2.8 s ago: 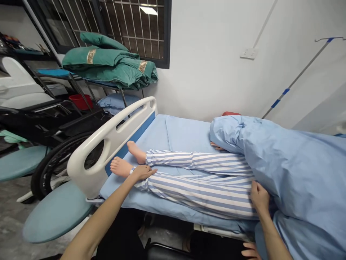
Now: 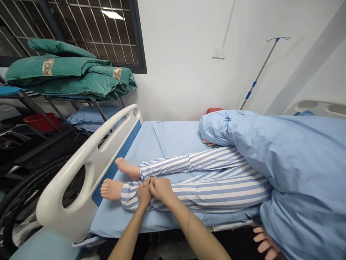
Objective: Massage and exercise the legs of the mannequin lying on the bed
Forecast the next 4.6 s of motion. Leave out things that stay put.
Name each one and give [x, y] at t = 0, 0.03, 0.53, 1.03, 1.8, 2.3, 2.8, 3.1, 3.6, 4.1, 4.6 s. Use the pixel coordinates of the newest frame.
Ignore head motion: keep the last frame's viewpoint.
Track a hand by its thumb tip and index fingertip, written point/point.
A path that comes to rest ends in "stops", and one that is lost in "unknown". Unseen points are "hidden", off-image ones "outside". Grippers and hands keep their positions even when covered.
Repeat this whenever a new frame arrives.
left hand: [151, 182]/[152, 183] [151, 182]/[152, 183] [159, 178]/[160, 182] [160, 180]/[161, 184] [164, 179]/[164, 180] [170, 171]/[170, 179] [174, 175]/[175, 182] [180, 173]/[180, 180] [183, 174]/[184, 182] [191, 173]/[192, 181] [192, 175]/[193, 182]
right hand: [153, 182]/[154, 184] [153, 182]/[155, 184] [161, 176]/[158, 182] [163, 179]/[164, 182] [166, 176]/[168, 179] [173, 176]/[173, 180] [176, 176]/[177, 178] [183, 173]/[181, 178] [186, 174]/[185, 178] [194, 173]/[190, 178] [196, 174]/[194, 178]

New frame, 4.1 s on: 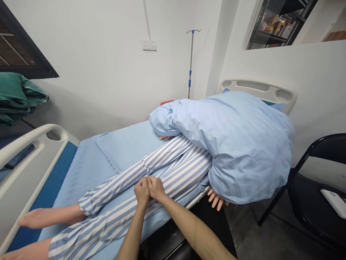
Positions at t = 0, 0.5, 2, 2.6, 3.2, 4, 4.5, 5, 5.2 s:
left hand: [143, 179]/[145, 187] [146, 180]/[150, 187] [161, 172]/[165, 178] [170, 165]/[172, 173] [171, 166]/[173, 174] [175, 163]/[178, 168] [181, 159]/[183, 165] [181, 160]/[184, 166] [183, 157]/[187, 161]
right hand: [148, 178]/[146, 184] [149, 177]/[150, 182] [163, 168]/[162, 174] [173, 164]/[170, 171] [173, 163]/[173, 169] [177, 159]/[177, 166] [185, 156]/[183, 163] [183, 157]/[183, 162] [186, 155]/[187, 161]

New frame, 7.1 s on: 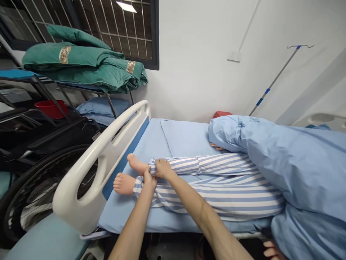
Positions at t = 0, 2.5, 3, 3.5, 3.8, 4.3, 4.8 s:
mannequin's right leg in striped pajamas: [197, 165] [207, 161] [206, 165] [254, 139] [255, 140] [214, 160] [210, 163]
right hand: [157, 174]/[157, 163] [163, 155]/[162, 150] [162, 161]/[160, 157] [226, 89]/[224, 85] [228, 89]/[225, 86] [167, 151]/[168, 145] [166, 153]/[165, 150]

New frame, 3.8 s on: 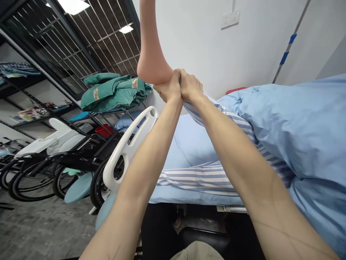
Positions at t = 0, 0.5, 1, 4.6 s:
mannequin's left leg in striped pajamas: [211, 177] [211, 177] [211, 177] [199, 136]
mannequin's right leg in striped pajamas: [223, 116] [194, 143] [192, 146] [189, 158]
left hand: [175, 70]/[169, 77] [157, 137]/[156, 141] [159, 141]/[157, 146] [163, 109]/[163, 114]
right hand: [177, 80]/[180, 76] [160, 142]/[161, 138] [161, 144]/[161, 142] [164, 121]/[170, 113]

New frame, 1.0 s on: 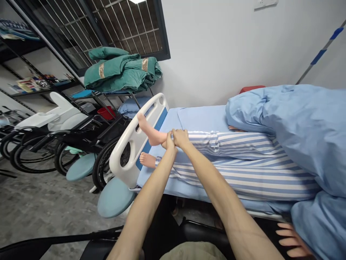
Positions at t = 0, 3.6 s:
mannequin's left leg in striped pajamas: [227, 177] [218, 135]
mannequin's right leg in striped pajamas: [215, 143] [217, 158]
left hand: [171, 132]/[170, 137] [188, 96]/[185, 101]
right hand: [173, 135]/[173, 133] [185, 110]/[191, 102]

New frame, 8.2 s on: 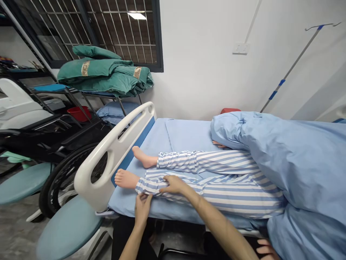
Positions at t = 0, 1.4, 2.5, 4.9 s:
mannequin's right leg in striped pajamas: [196, 162] [204, 145] [206, 141] [203, 144]
right hand: [162, 190]/[163, 181] [207, 156]/[206, 150] [226, 147]/[218, 149] [223, 148]/[216, 153]

